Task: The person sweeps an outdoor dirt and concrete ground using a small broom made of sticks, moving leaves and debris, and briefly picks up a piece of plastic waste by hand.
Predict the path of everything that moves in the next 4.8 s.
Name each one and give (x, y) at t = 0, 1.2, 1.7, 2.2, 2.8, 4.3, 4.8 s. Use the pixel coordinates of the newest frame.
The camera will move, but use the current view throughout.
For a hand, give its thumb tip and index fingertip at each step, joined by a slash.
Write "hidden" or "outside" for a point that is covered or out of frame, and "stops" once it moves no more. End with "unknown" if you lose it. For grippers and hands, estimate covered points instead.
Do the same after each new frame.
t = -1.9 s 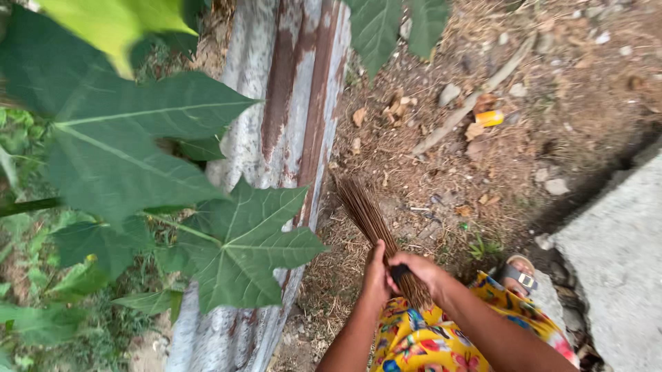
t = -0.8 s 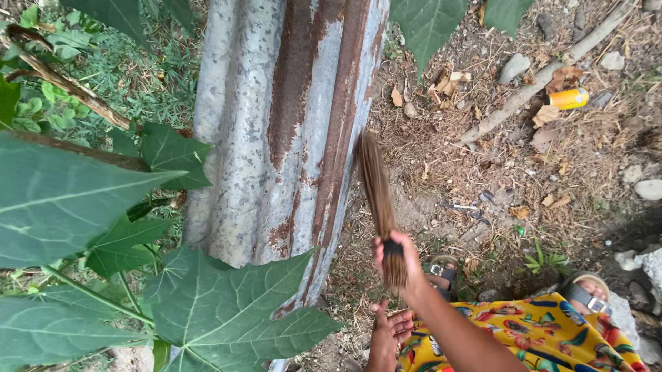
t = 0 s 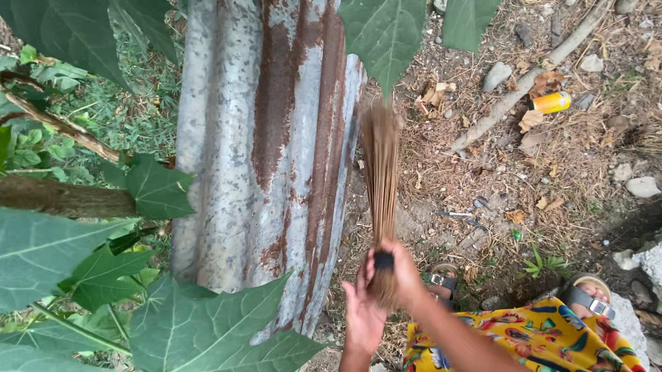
stick broom: (383, 207) (377, 241) (369, 255) (392, 249) (450, 174) outside outside
left hand: (340, 285)/(366, 261) (351, 313)/(389, 298) (337, 326)/(372, 305) (335, 324)/(374, 307) (336, 325)/(374, 312) outside outside
right hand: (381, 240)/(375, 249) (394, 254)/(380, 260) (383, 275)/(370, 289) (405, 266)/(394, 277) (461, 186)/(451, 184) outside outside

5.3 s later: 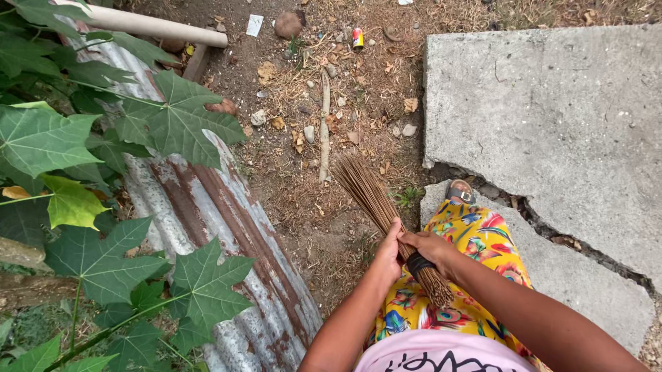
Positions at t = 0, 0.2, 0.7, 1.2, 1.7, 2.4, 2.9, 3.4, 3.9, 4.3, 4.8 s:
stick broom: (393, 227) (392, 228) (399, 238) (403, 234) (397, 235) (402, 231) (367, 246) (374, 246) (370, 225) (370, 211) (359, 206)
left hand: (395, 220)/(405, 231) (392, 222)/(408, 235) (393, 219)/(409, 230) (395, 217)/(402, 221) (394, 217)/(398, 222) (403, 216)/(393, 223) (370, 239)/(361, 245) (377, 250)/(383, 253) (383, 248)/(379, 241) (372, 255)/(367, 243) (366, 254)/(358, 241)
right hand: (401, 236)/(401, 247) (399, 235)/(400, 247) (404, 230)/(399, 240) (405, 225)/(400, 237) (402, 224)/(396, 235) (401, 230)/(404, 249) (374, 261)/(373, 273) (378, 249)/(375, 260) (379, 243)/(379, 245) (372, 248)/(371, 245) (364, 241)/(362, 240)

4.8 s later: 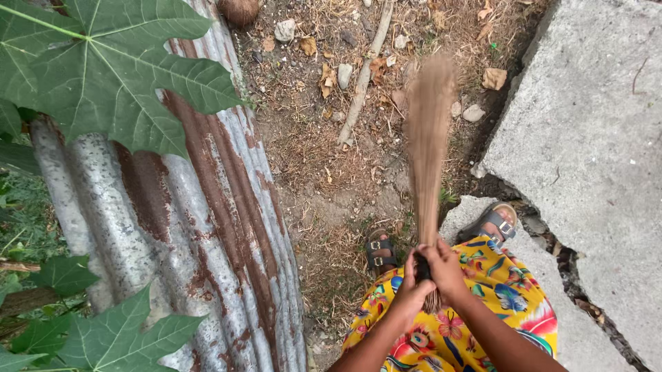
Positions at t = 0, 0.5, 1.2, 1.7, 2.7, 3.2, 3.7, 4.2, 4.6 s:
stick broom: (428, 191) (457, 141) (380, 215) (414, 177) (524, 245) (540, 279) (441, 187) (422, 172) (396, 165)
left hand: (433, 279)/(415, 247) (448, 240)/(431, 207) (420, 254)/(405, 241) (449, 226)/(432, 207) (514, 324)/(508, 306) (545, 308)/(556, 330) (435, 197)/(443, 216) (424, 180)/(441, 194) (410, 178)/(421, 186)
right hand: (425, 250)/(421, 245) (444, 212)/(441, 204) (402, 233)/(398, 231) (436, 201)/(436, 198) (547, 299)/(533, 298) (541, 294)/(528, 315) (446, 223)/(439, 238) (436, 202)/(440, 213) (412, 192)/(413, 196)

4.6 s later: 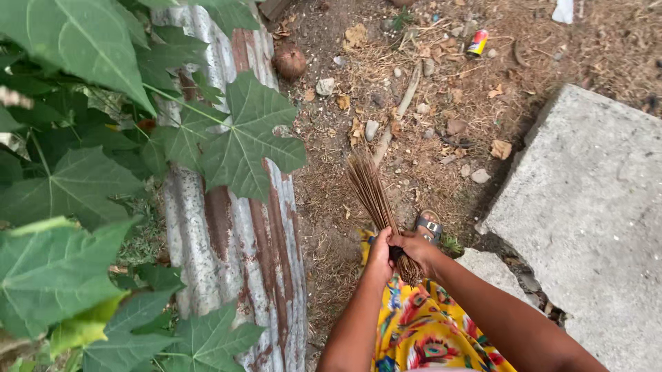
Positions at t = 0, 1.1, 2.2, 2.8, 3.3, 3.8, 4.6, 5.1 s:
stick broom: (383, 217) (356, 171) (415, 151) (431, 151) (457, 168) (462, 184) (462, 198) (473, 223)
left hand: (388, 228)/(394, 237) (353, 188)/(350, 183) (378, 181)/(391, 193) (364, 182)/(378, 194) (356, 186)/(372, 199) (362, 199)/(377, 215) (360, 229)/(362, 229) (364, 235)/(367, 232)
right hand: (388, 239)/(387, 242) (354, 203)/(353, 198) (418, 173)/(412, 176) (420, 178)/(416, 179) (446, 199)/(442, 196) (440, 219)/(446, 213) (462, 219)/(461, 215) (469, 248)/(468, 243)

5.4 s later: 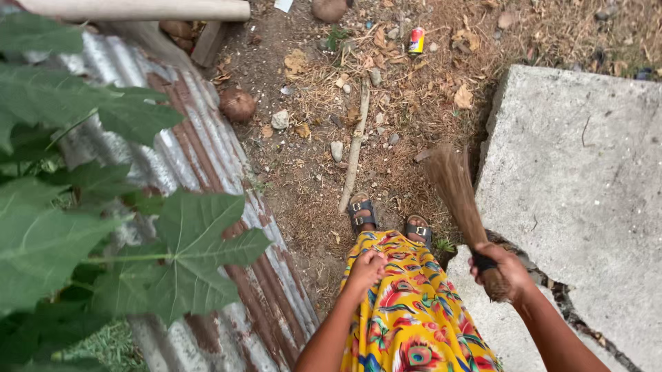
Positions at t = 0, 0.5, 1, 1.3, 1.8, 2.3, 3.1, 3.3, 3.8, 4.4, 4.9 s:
stick broom: (468, 220) (488, 181) (500, 162) (479, 146) (384, 156) (356, 109) (347, 114) (345, 99) (351, 114) (393, 133) (443, 161)
left hand: (383, 255)/(385, 262) (387, 237)/(387, 237) (407, 196)/(408, 193) (465, 167)/(467, 168) (397, 165)/(386, 168) (361, 143)/(354, 134) (349, 133)/(345, 127) (342, 134)/(342, 127) (352, 148)/(357, 146) (394, 162)/(403, 159) (443, 178)/(451, 182)
right hand: (479, 245)/(476, 247) (506, 197)/(496, 205) (514, 178)/(513, 182) (493, 164)/(490, 171) (401, 171)/(399, 175) (363, 151)/(365, 140) (348, 139)/(350, 132) (340, 138)/(344, 125) (356, 152)/(356, 142) (408, 158)/(403, 165) (460, 179)/(456, 184)

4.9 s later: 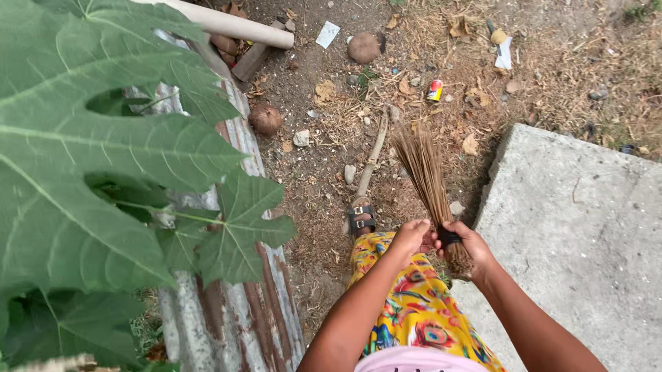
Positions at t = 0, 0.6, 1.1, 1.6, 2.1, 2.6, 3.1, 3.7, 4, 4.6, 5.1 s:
stick broom: (435, 204) (489, 231) (417, 200) (324, 146) (337, 130) (349, 134) (360, 108) (364, 109) (394, 102) (377, 187) (420, 217)
left hand: (426, 222)/(432, 229) (504, 247)/(496, 251) (424, 210)/(427, 214) (315, 163)/(322, 164) (316, 157)/(321, 159) (323, 164)/(330, 160) (319, 151)/(330, 153) (311, 163)/(320, 169) (313, 176)/(313, 174) (324, 200)/(326, 198) (350, 226)/(355, 229)
right hand: (444, 226)/(437, 230) (515, 258)/(504, 263) (426, 230)/(424, 225) (327, 166)/(327, 169) (324, 160)/(328, 160) (336, 160)/(336, 157) (351, 132)/(351, 130) (365, 126)/(363, 128) (357, 129)/(362, 129) (374, 211)/(375, 210) (418, 240)/(417, 237)

